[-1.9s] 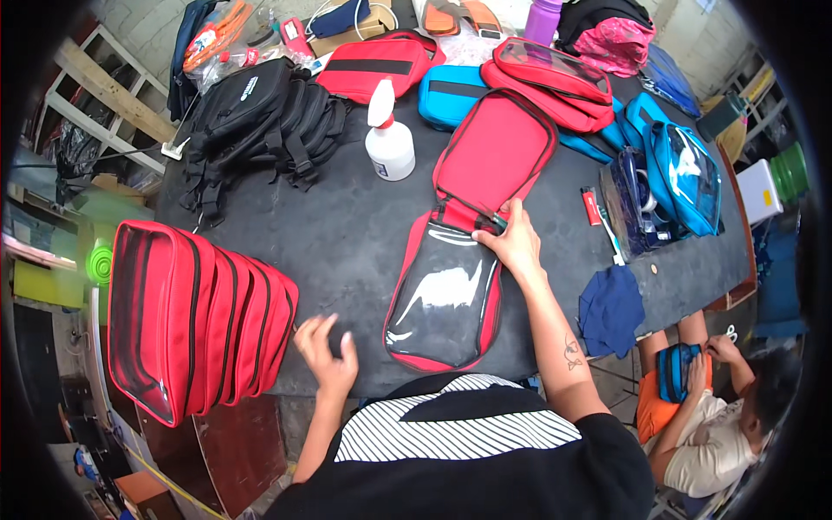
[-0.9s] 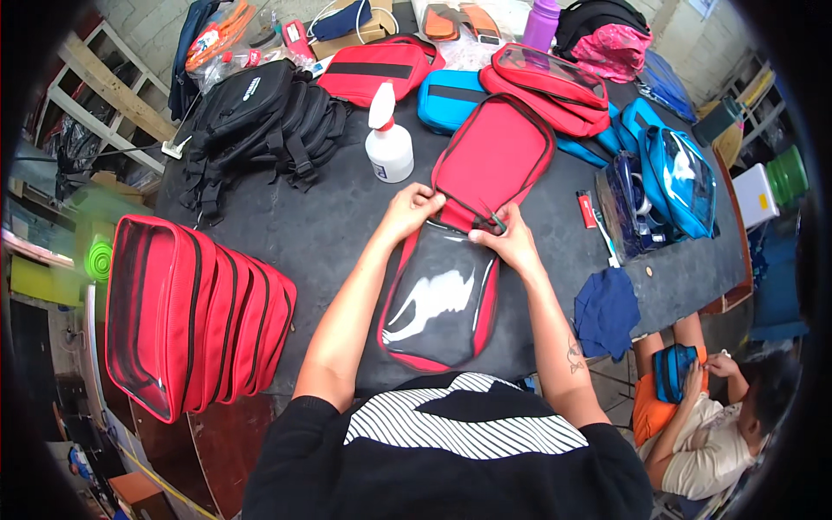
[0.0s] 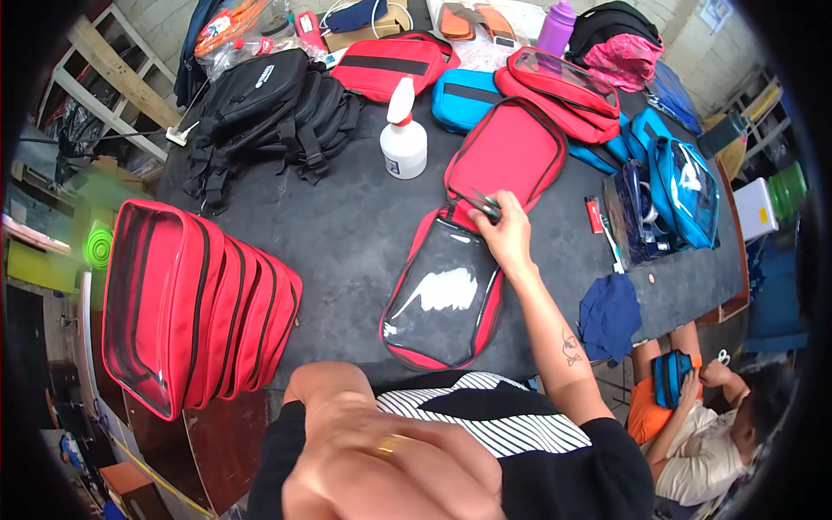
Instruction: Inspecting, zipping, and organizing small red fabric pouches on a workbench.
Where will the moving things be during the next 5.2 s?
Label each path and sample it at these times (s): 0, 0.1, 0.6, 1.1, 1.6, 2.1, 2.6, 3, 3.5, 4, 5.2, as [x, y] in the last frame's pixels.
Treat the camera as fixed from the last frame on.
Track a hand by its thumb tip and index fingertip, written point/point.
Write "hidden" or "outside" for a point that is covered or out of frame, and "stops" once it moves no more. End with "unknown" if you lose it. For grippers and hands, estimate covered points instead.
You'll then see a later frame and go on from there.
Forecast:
red pouch with clear window lid: [468, 224] [467, 222] [469, 225] [469, 224] [466, 227] [472, 230] [469, 224] [478, 225] [484, 224] [485, 224] [442, 251]
green thread snips: [485, 205] [470, 200] [474, 189] [476, 189] [479, 193] [548, 214] [571, 230] stops
red lighter: [594, 216] [594, 216] [594, 216] [594, 216] [594, 216] [594, 216] [557, 221] [523, 226] [476, 232] [475, 236] [560, 234]
left hand: outside outside [437, 211]/[445, 205] [437, 212]/[438, 205] [440, 215]/[443, 203] [436, 214]/[436, 205] [432, 205]/[435, 195] [441, 200]/[438, 190] [458, 204]/[457, 194] [454, 202]/[450, 186] [409, 243]/[415, 222]
right hand: [477, 216]/[494, 205] [460, 224]/[482, 201] [462, 224]/[482, 202] [462, 223]/[480, 200] [461, 224]/[481, 201] [549, 212]/[559, 212] [578, 201]/[591, 193] [475, 232]/[479, 217] [460, 229]/[482, 223] [460, 230]/[479, 228] [571, 227]/[578, 220]

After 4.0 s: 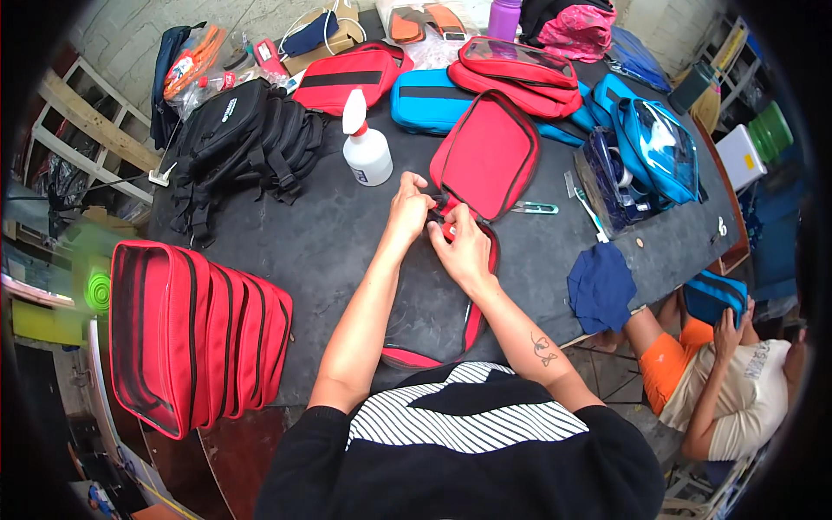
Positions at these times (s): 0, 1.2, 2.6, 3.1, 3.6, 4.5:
red pouch with clear window lid: [458, 216] [422, 249] [438, 230] [438, 228] stops
red lighter: [450, 229] [539, 213] [457, 240] [453, 236] [448, 232] [470, 222]
left hand: [425, 200]/[419, 185] [388, 247]/[392, 225] [426, 220]/[419, 194] [413, 211]/[410, 191] [415, 215]/[414, 192] [426, 207]/[424, 193]
right hand: [434, 226]/[452, 220] [547, 205]/[553, 197] [443, 242]/[460, 233] [435, 255]/[434, 219] [444, 236]/[457, 224] [454, 233]/[469, 214]

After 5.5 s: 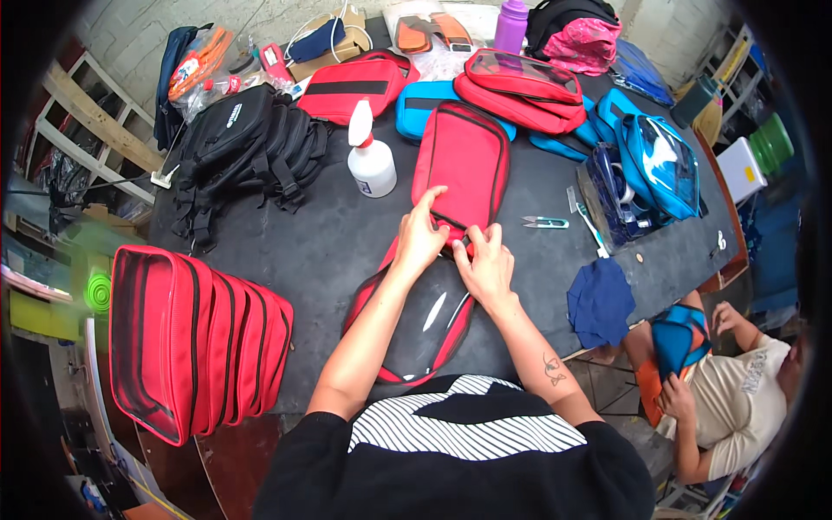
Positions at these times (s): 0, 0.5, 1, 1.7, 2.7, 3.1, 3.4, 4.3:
red pouch with clear window lid: [447, 238] [449, 232] [450, 237] [440, 242] [480, 215] [468, 233] [471, 241] [476, 225]
red lighter: [468, 246] [474, 241] [477, 243] [535, 250] [561, 274] stops
left hand: [443, 231]/[439, 190] [449, 237]/[450, 184] [446, 236]/[446, 183] [420, 218]/[411, 186] [447, 175]/[470, 164] [421, 169]/[443, 162] [424, 181]/[449, 176] [438, 125]/[446, 127]
right hand: [454, 247]/[470, 239] [464, 239]/[480, 233] [462, 242]/[478, 238] [532, 240]/[542, 238] [546, 182]/[524, 171] [562, 173]/[537, 162] [554, 175]/[528, 165] [537, 209]/[519, 194]

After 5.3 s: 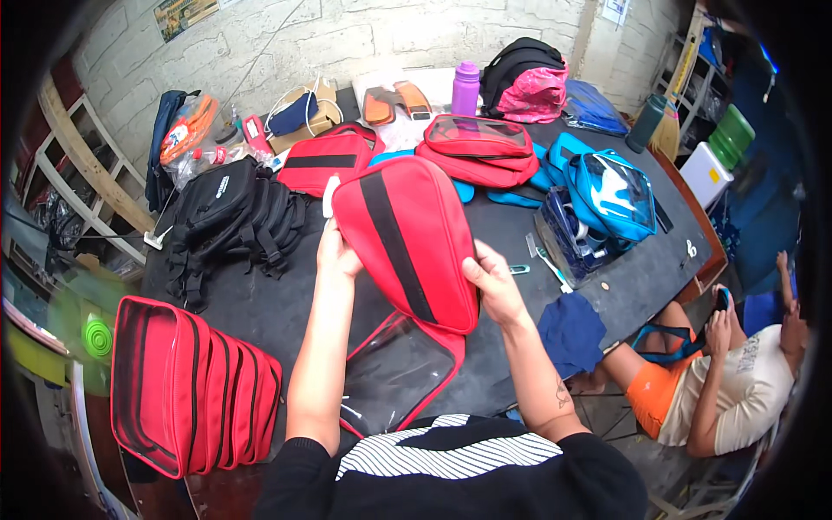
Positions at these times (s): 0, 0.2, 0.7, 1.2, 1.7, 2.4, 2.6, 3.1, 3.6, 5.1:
red pouch with clear window lid: [410, 286] [427, 285] [440, 280] [444, 256] [434, 252] [440, 260] [443, 251] [429, 257] [417, 261] [397, 254]
left hand: [342, 205]/[359, 195] [360, 212]/[392, 222] [412, 231]/[412, 226] [403, 223]/[411, 233] [433, 254]/[416, 266] [406, 229]/[422, 234] [390, 250]/[423, 262] [359, 224]/[364, 225] [407, 263]/[413, 249] [312, 282]/[339, 267]
right hand: [465, 256]/[448, 249] [490, 233]/[469, 222] [489, 226]/[466, 239] [516, 208]/[500, 214] [469, 257]/[483, 240] [525, 187]/[509, 185] [517, 183]/[511, 192] [514, 230]/[483, 228] [476, 241]/[477, 229] [486, 242]/[481, 240]

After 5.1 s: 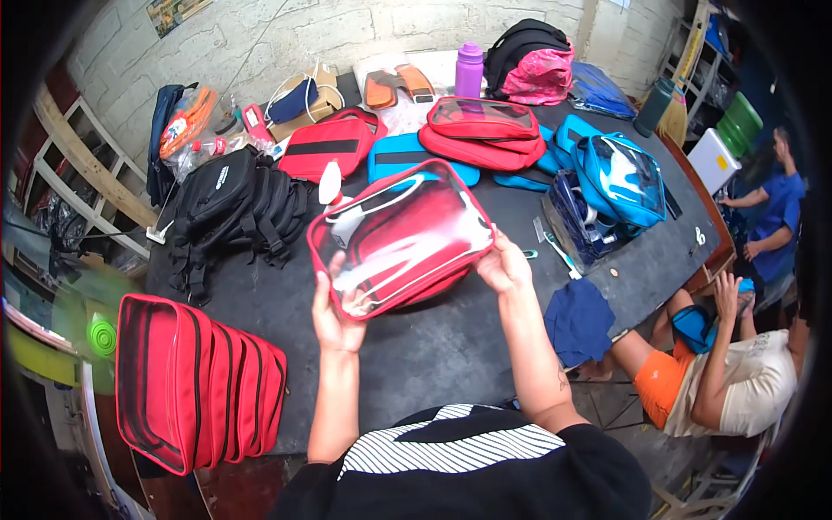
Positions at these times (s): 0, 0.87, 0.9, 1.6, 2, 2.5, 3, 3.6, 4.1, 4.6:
red pouch with clear window lid: [400, 240] [415, 284] [418, 285] [397, 294] stops
navy blue cloth: [578, 321] [578, 321] [578, 321] [552, 234] [464, 248] [463, 242] [534, 251] [554, 311] [427, 199] [351, 190]
white spray bottle: [335, 205] [335, 205] [335, 205] [335, 205] [335, 205] [335, 205] [335, 205] [335, 205] [353, 222] [354, 226]
left hand: [314, 271]/[342, 255] [418, 333]/[407, 300] [416, 341]/[405, 310] [426, 310]/[401, 265] [442, 319]/[388, 262] [450, 313]/[393, 261] [449, 312]/[393, 262] [386, 245]/[360, 225] [364, 202]/[352, 177] [358, 197]/[353, 187]
right hand: [493, 227]/[487, 225] [500, 245]/[514, 234] [505, 253]/[527, 236] [573, 254]/[575, 252] [438, 253]/[451, 223] [446, 248]/[460, 223] [523, 238]/[531, 208] [526, 297]/[550, 283] [446, 186]/[447, 168] [354, 168]/[347, 164]

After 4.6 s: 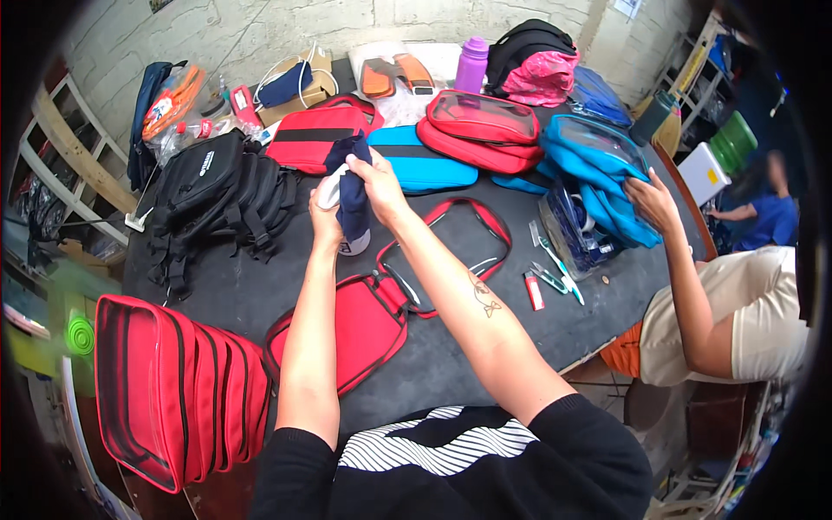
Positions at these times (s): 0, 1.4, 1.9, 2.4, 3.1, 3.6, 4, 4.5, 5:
red pouch with clear window lid: [393, 291] [392, 297] [395, 293] [398, 294] [400, 294] [396, 294] [440, 275] [396, 292] [395, 292]
navy blue cloth: [351, 186] [445, 270] [476, 249] [477, 276] [468, 274] [539, 283] [615, 272] [420, 256] [417, 269]
left hand: [352, 191]/[346, 179] [393, 274]/[395, 248] [391, 273]/[391, 244] [400, 273]/[390, 242] [397, 272]/[393, 241] [434, 296]/[432, 273] [448, 294]/[452, 291] [385, 309]/[401, 308] [383, 309]/[398, 306]
right hand: [350, 160]/[344, 155] [414, 294]/[404, 272] [439, 253]/[445, 228] [450, 262]/[477, 249] [436, 270]/[456, 244] [557, 282]/[561, 259] [631, 278]/[638, 265] [389, 276]/[380, 249] [389, 291]/[374, 268]

